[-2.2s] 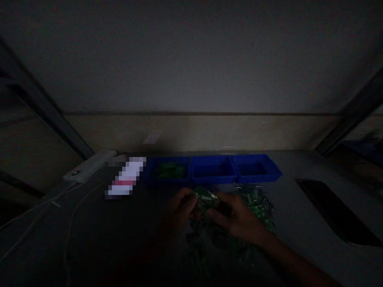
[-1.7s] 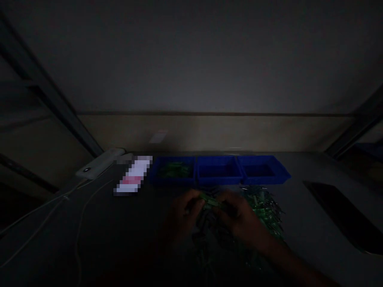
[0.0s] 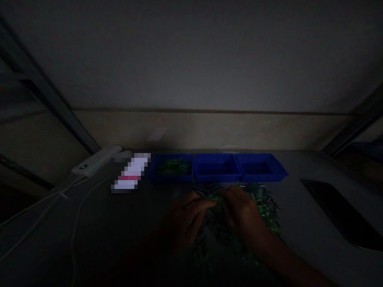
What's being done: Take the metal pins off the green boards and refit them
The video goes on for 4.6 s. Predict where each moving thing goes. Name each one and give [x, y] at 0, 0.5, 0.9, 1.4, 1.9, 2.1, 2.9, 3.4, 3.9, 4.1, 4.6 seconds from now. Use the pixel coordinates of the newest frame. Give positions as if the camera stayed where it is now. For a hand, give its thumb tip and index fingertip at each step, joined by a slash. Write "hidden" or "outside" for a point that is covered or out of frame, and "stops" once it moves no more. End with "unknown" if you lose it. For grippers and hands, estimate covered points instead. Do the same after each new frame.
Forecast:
small green plastic packet: [217, 202] [211, 198] [209, 200] [208, 200] [204, 201] [200, 199] [174, 167] stops
small green plastic packet: hidden hidden hidden hidden hidden hidden [242, 200] [240, 195] [213, 198] [210, 196] [211, 199]
left hand: [203, 212]/[217, 204] [202, 199]/[201, 204] [201, 196]/[201, 201] [202, 196]/[203, 190] [202, 192]/[201, 201] [195, 190]/[193, 194] [162, 167]/[164, 164] [181, 177]/[177, 161] [210, 204]/[209, 196] [208, 202]/[205, 199] [207, 204]/[208, 205]
right hand: [226, 200]/[214, 198] [218, 194]/[223, 203] [216, 197]/[220, 200] [216, 200]/[214, 193] [220, 208]/[208, 210] [217, 209]/[204, 207] [240, 201]/[230, 189] [241, 188]/[231, 184] [218, 194]/[218, 186] [213, 205]/[211, 198] [217, 197]/[229, 208]

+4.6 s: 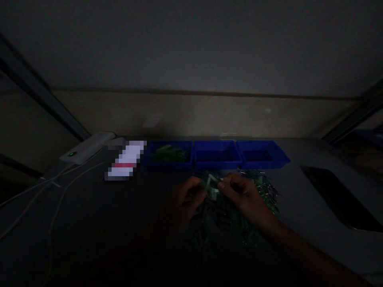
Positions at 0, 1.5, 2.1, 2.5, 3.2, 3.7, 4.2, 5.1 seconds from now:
small green plastic packet: [211, 187] [195, 172] [192, 168] [188, 170] [194, 164] [181, 161] [159, 148] [173, 153]
left hand: [207, 192]/[207, 192] [188, 169]/[186, 166] [172, 156]/[183, 159] [183, 167]/[184, 160] [185, 174]/[192, 173] [173, 161]/[172, 151] [152, 142]/[151, 140] [157, 154]/[159, 152]
right hand: [218, 184]/[230, 195] [201, 172]/[203, 155] [204, 168]/[202, 169] [202, 173]/[193, 172] [203, 166]/[201, 156] [199, 170]/[193, 159] [208, 162]/[202, 162] [252, 179]/[254, 173]

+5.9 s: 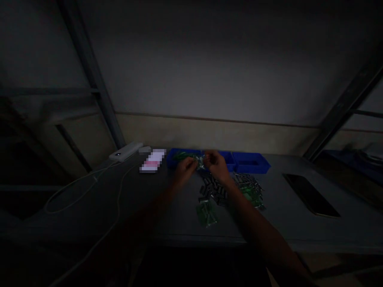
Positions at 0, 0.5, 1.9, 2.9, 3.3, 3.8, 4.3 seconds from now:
small green plastic packet: [200, 163] [203, 166] [202, 166] [202, 174] [205, 168] [201, 162] [204, 165]
left hand: [199, 162]/[198, 164] [201, 166]/[199, 170] [200, 167]/[197, 155] [202, 168]/[200, 170] [196, 158]/[200, 174] [199, 164]/[199, 164] [203, 167]/[201, 164]
right hand: [205, 159]/[204, 153] [206, 163]/[209, 170] [207, 166]/[206, 162] [207, 165]/[206, 170] [210, 162]/[207, 164] [206, 163]/[207, 171] [210, 161]/[208, 167]

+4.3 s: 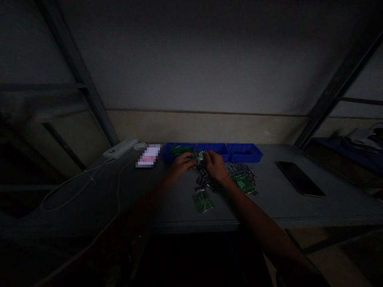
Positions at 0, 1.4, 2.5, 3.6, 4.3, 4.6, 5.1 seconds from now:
small green plastic packet: [199, 158] [199, 161] [186, 152] [183, 146] hidden hidden hidden
small green plastic packet: [203, 201] [203, 201] [203, 201] hidden [210, 118] [206, 125] [200, 126]
left hand: [198, 160]/[196, 158] [196, 160]/[196, 157] [185, 152]/[188, 151] [214, 192]/[215, 182] [206, 115]/[208, 114] [203, 110]/[205, 113] [194, 110]/[199, 115]

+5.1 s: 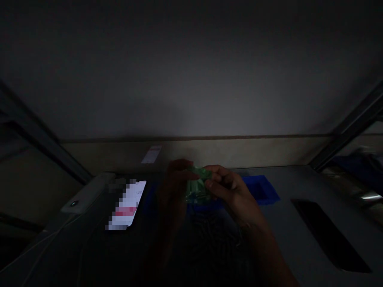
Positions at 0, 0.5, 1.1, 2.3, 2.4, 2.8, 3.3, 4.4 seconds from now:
small green plastic packet: [198, 184] [201, 172] [202, 169] [201, 166] [201, 167] [201, 167] [201, 163] [207, 167]
left hand: [187, 177]/[196, 181] [190, 166]/[191, 163] [195, 177]/[197, 185] [185, 181]/[198, 185] [185, 181]/[199, 184] [189, 181]/[201, 183] [195, 185]/[205, 183] [189, 183]/[191, 178]
right hand: [204, 181]/[202, 177] [212, 181]/[208, 184] [211, 167]/[211, 182] [207, 173]/[208, 181] [206, 173]/[207, 181] [208, 173]/[209, 182] [213, 175]/[210, 171] [213, 168]/[214, 170]

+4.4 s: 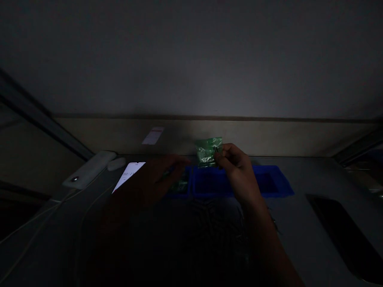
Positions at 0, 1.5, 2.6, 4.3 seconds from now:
small green plastic packet: [209, 151] [196, 163] [195, 163] [170, 194]
left hand: [184, 169]/[188, 163] [171, 161]/[176, 160] [188, 168]/[192, 165] unknown
right hand: [215, 154]/[216, 156] [204, 165]/[207, 167] [203, 163]/[204, 166] [230, 215]/[227, 207]

